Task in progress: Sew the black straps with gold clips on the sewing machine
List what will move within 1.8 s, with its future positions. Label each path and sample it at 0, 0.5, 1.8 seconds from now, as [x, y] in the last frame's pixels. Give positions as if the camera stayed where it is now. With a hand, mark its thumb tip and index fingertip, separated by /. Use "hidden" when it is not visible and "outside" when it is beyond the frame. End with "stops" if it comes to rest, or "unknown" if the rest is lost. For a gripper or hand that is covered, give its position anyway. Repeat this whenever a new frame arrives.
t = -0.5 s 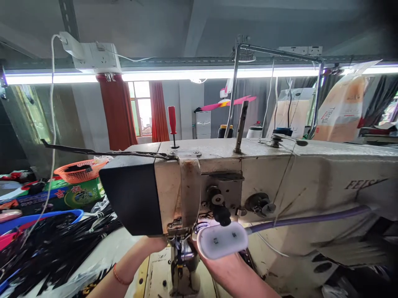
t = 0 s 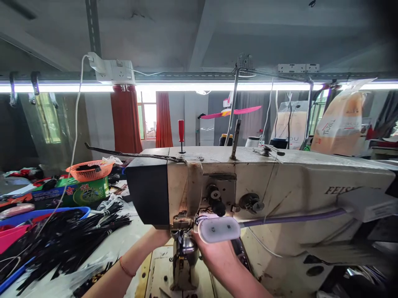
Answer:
metal thread snips: hidden outside [190, 277]
right hand: [212, 233]/[213, 234] [217, 278]/[210, 267] [206, 254]/[195, 247]

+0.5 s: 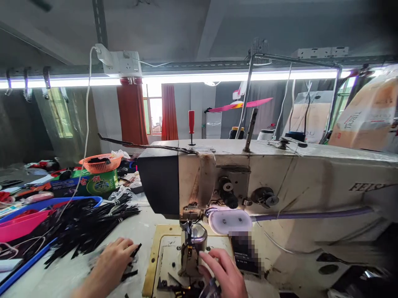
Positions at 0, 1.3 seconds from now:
metal thread snips: [210, 288] [200, 264]
right hand: [226, 267]/[219, 256] [215, 244]/[205, 237]

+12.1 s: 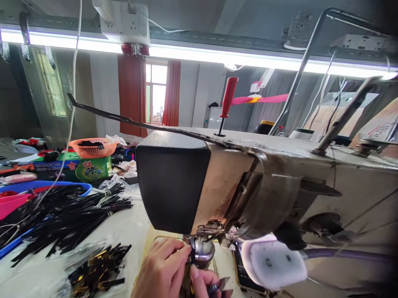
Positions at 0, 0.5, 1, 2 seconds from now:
black strap with gold clip: [192, 252] [188, 255] [187, 256] [188, 267]
left hand: [197, 257]/[208, 253] [200, 226]/[203, 224] [211, 222]/[214, 216] [197, 283]/[209, 262]

